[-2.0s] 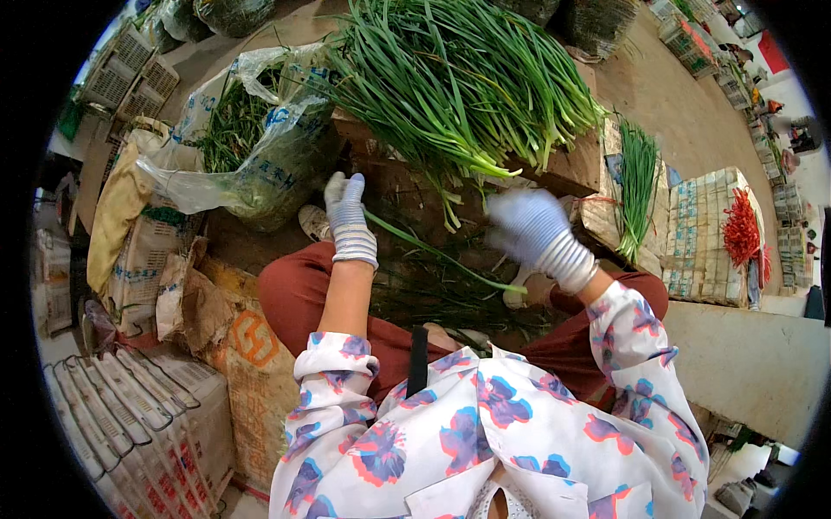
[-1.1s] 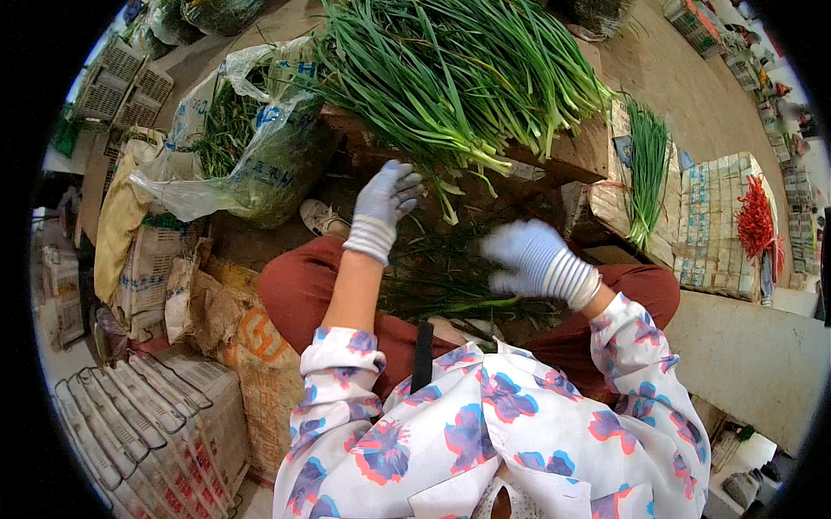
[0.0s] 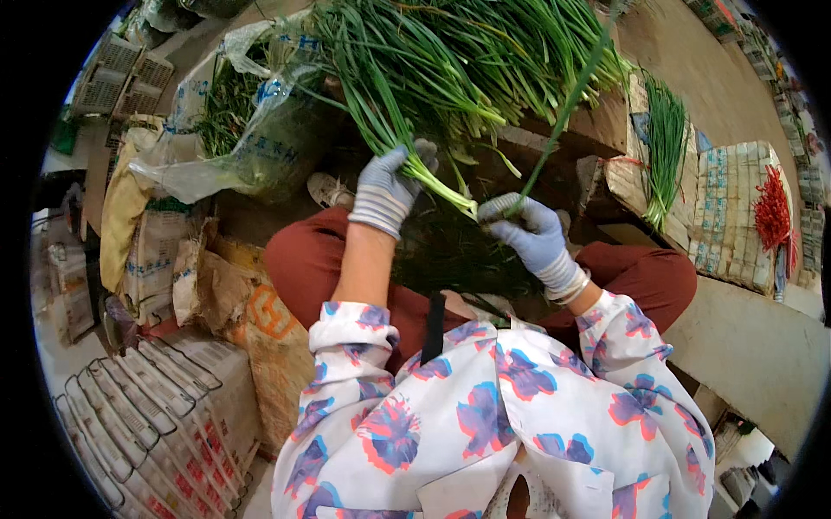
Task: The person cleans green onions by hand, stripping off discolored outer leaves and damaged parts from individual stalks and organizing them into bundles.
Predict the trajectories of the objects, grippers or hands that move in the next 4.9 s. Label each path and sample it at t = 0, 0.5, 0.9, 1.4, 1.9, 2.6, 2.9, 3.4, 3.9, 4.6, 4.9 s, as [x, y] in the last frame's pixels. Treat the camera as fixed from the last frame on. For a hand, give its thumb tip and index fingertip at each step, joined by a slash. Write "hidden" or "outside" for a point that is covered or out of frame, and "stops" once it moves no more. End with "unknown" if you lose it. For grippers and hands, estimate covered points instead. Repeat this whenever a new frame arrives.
bunch of green onions: [383, 130] [382, 129] [377, 145] [375, 122] [391, 124] [379, 127] [376, 123] [363, 124] [374, 126] [357, 114] [382, 118]
left hand: [405, 148]/[413, 138] [402, 141]/[421, 127] [401, 164]/[416, 166] [411, 135]/[419, 128] [431, 154]/[428, 141] [415, 151]/[408, 136] [417, 152]/[407, 137] [398, 145]/[388, 130] [400, 145]/[406, 133] [397, 135]/[396, 128] [407, 138]/[402, 129]
right hand: [494, 228]/[488, 216] [450, 200]/[445, 193] [454, 175]/[450, 173] [501, 126]/[508, 119] [448, 183]/[442, 184] [464, 203]/[462, 192] [459, 195]/[455, 188] [485, 222]/[478, 200] [434, 192]/[428, 182] [443, 151]/[447, 158] [431, 212]/[431, 215]

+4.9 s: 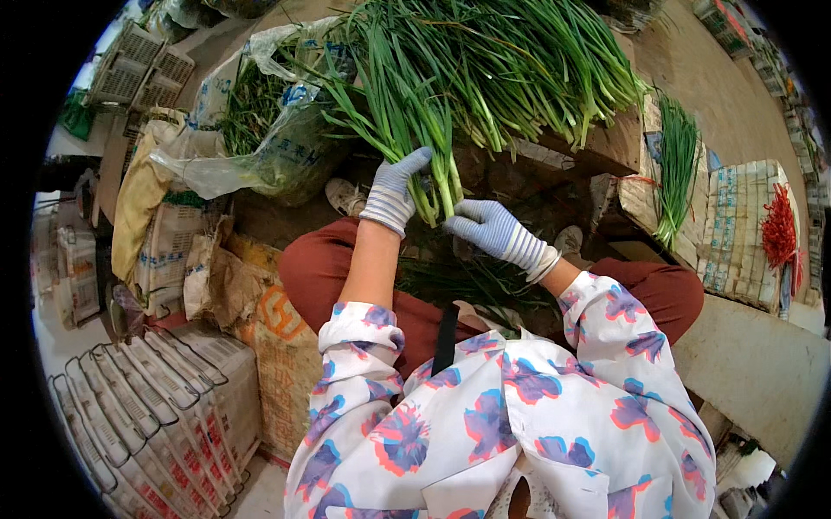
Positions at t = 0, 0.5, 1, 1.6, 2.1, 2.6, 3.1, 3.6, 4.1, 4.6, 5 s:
bunch of green onions: [405, 130] [415, 120] [403, 116] [403, 120] [422, 115] [399, 132] [390, 131] [377, 133] [343, 163] [351, 169] [200, 186]
green onion stalk: hidden [482, 107] [536, 42] hidden hidden hidden hidden hidden hidden hidden hidden
left hand: [428, 150]/[423, 141] [443, 140]/[436, 127] [420, 138]/[424, 132] [435, 143]/[432, 138] [450, 140]/[442, 135] [432, 170]/[426, 162] [426, 159]/[418, 157] [403, 173]/[406, 156] [366, 210]/[373, 176] [356, 218]/[372, 184] [221, 243]/[245, 189]
right hand: [449, 223]/[449, 226] [498, 146]/[500, 150] [552, 101]/[541, 98] [492, 162]/[483, 158] [491, 176]/[466, 191] [441, 212]/[443, 209] [498, 211]/[490, 203] [453, 191]/[454, 156] [398, 208]/[384, 203] [458, 175]/[462, 167] [466, 208]/[491, 176]

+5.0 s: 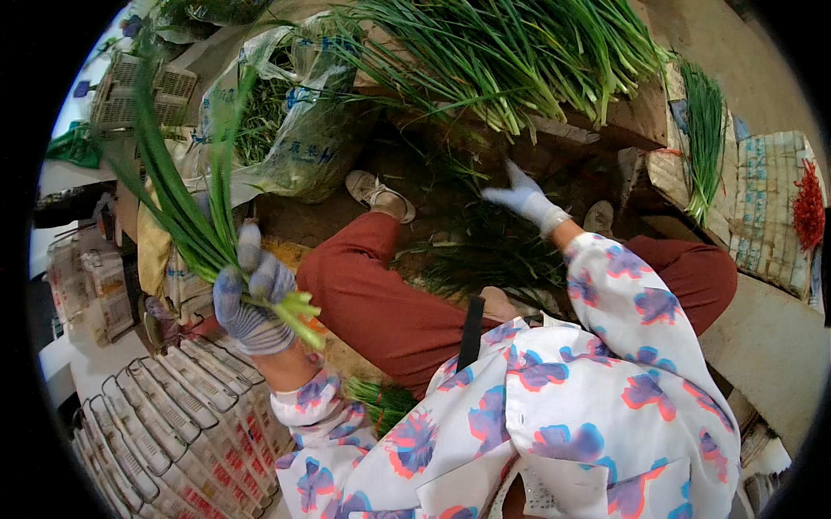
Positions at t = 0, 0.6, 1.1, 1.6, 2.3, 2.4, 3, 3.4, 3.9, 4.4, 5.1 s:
bunch of green onions: [201, 227] [348, 103] [324, 155] [347, 163] [358, 149] [361, 151] [343, 155] [355, 143] [355, 160] [337, 158] [393, 135]
green onion stalk: hidden hidden [423, 126] [384, 160] [399, 153] [402, 155] [388, 174] [398, 163] [703, 269] [384, 78] [434, 158]
left hand: [232, 278]/[247, 219] [391, 117]/[389, 112] [370, 170]/[371, 157] [391, 184]/[388, 183] [404, 181]/[400, 167] [404, 182]/[397, 166] [384, 178]/[385, 174] [401, 174]/[399, 170] [393, 179]/[396, 176] [359, 178]/[386, 138] [437, 165]/[443, 144]
right hand: [485, 195]/[508, 158] [467, 146]/[461, 141] [472, 180]/[461, 178] [432, 216]/[431, 213] [446, 183]/[438, 185] [438, 193]/[433, 194] [504, 225]/[492, 224] [463, 222]/[475, 210] [806, 305]/[804, 288] [468, 160]/[464, 154] [492, 223]/[497, 211]

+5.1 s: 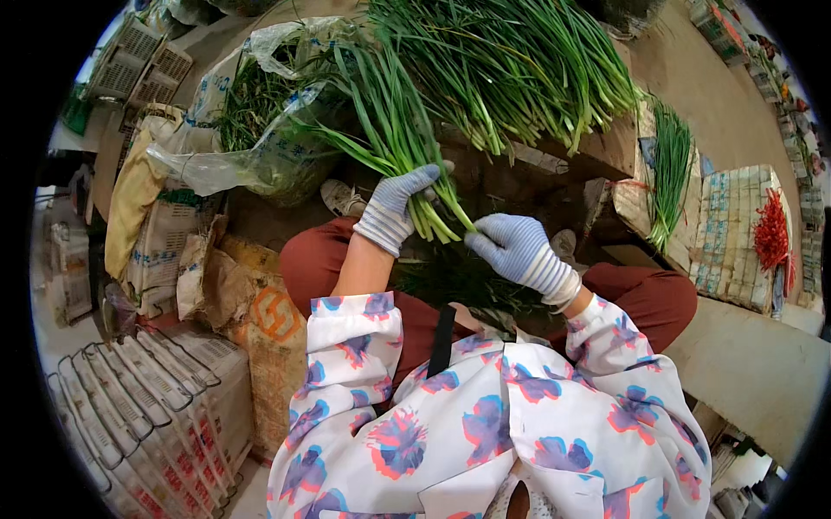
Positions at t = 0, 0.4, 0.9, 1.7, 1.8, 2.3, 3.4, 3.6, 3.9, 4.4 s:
bunch of green onions: [396, 136] [404, 137] [385, 128] [366, 130] [364, 127] [369, 116] [369, 115] [378, 103] [367, 117] [388, 145]
green onion stalk: hidden hidden hidden hidden hidden hidden [471, 98] [644, 52] [517, 80] [424, 163]
left hand: [432, 169]/[439, 152] [439, 178]/[444, 174] [421, 164]/[419, 149] [388, 166]/[404, 136] [387, 164]/[403, 135] [398, 154]/[411, 128] [420, 144]/[419, 133] [424, 140]/[425, 128] [421, 149]/[425, 133] [427, 184]/[426, 181]
right hand: [477, 227]/[482, 219] [465, 195]/[463, 192] [476, 208]/[469, 199] [484, 275]/[480, 261] [505, 277]/[497, 255] [459, 188]/[455, 168] [535, 135]/[533, 148] [695, 115]/[674, 122] [550, 168]/[555, 165] [446, 205]/[446, 198]

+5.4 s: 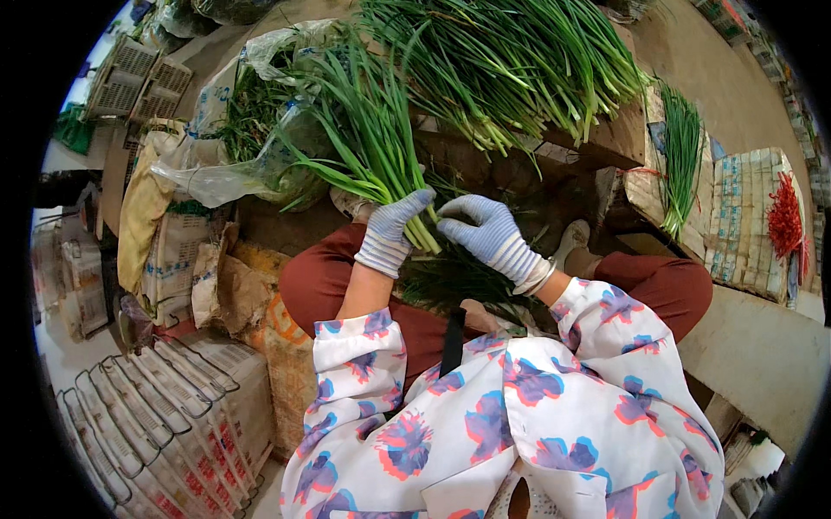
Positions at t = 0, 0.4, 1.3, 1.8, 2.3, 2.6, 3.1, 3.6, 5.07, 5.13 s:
bunch of green onions: [379, 145] [370, 148] [363, 118] [375, 109] [393, 109] [403, 102] [402, 66] [375, 141] [358, 111] [356, 110]
green onion stalk: hidden hidden [510, 98] [524, 99] [450, 117] [457, 117] [743, 141] [431, 117] hidden hidden
left hand: [418, 194]/[418, 177] [414, 190]/[415, 177] [400, 142]/[409, 124] [431, 138]/[433, 125] [447, 147]/[440, 145] [446, 143]/[436, 141] [443, 88]/[439, 92] [427, 178]/[428, 160] [394, 140]/[393, 132] [396, 138]/[394, 128]
right hand: [442, 222]/[443, 216] [465, 242]/[458, 241] [577, 138]/[562, 143] [576, 159]/[566, 162] [471, 191]/[473, 186] [460, 200]/[474, 196] [818, 297]/[798, 293] [477, 190]/[491, 194] [529, 223]/[533, 206] [491, 162]/[510, 156]

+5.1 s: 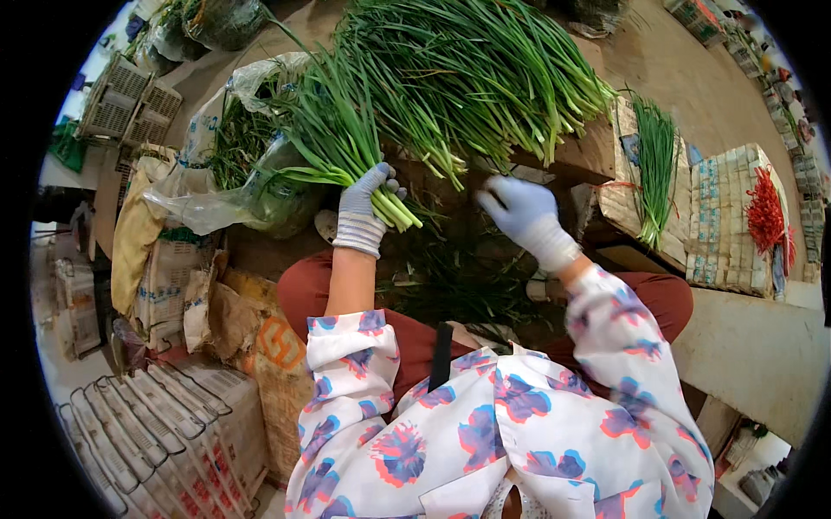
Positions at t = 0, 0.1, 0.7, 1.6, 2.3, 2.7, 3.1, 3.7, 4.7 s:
bunch of green onions: [344, 140] [342, 139] [351, 143] [344, 148] [356, 153] [362, 157] [360, 155] [482, 152] [648, 161]
left hand: [377, 167]/[376, 159] [379, 165]/[377, 156] [390, 167]/[395, 168] [387, 176]/[389, 177] [407, 191]/[401, 183] [404, 197]/[407, 186] [402, 196]/[408, 186] [515, 349]/[528, 317] [652, 220]/[648, 218]
right hand: [507, 241]/[510, 225] [468, 185]/[486, 179] [749, 103]/[724, 79] [727, 115]/[694, 104] [410, 169]/[412, 148] [414, 170]/[421, 145] [412, 151]/[418, 141] [533, 204]/[451, 203] [632, 181]/[655, 156]

